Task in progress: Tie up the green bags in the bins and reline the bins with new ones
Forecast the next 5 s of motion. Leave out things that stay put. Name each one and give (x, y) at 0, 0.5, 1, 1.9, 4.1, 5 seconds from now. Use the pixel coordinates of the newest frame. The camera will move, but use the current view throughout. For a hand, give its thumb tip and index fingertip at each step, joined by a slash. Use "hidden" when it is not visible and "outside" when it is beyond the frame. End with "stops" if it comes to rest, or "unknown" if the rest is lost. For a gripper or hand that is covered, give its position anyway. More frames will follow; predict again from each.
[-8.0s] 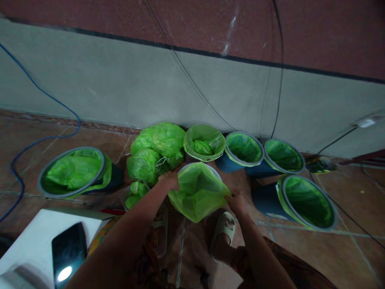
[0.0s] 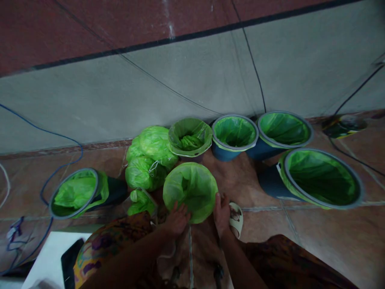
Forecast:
green plastic bin liner: (190, 192) (191, 194) (191, 197) (193, 198) (197, 190) (199, 190)
left hand: (186, 224)/(191, 217) (206, 184)/(202, 179) (199, 188)/(197, 186) (185, 164)/(186, 161) (178, 178)/(175, 171) (206, 161)/(208, 164)

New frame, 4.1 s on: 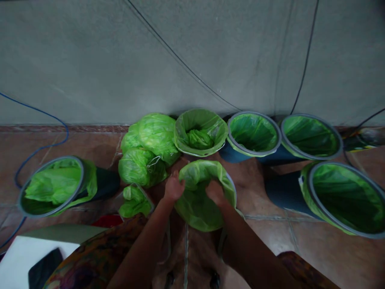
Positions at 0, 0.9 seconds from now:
left hand: (183, 179)/(179, 170) (219, 163)/(220, 166)

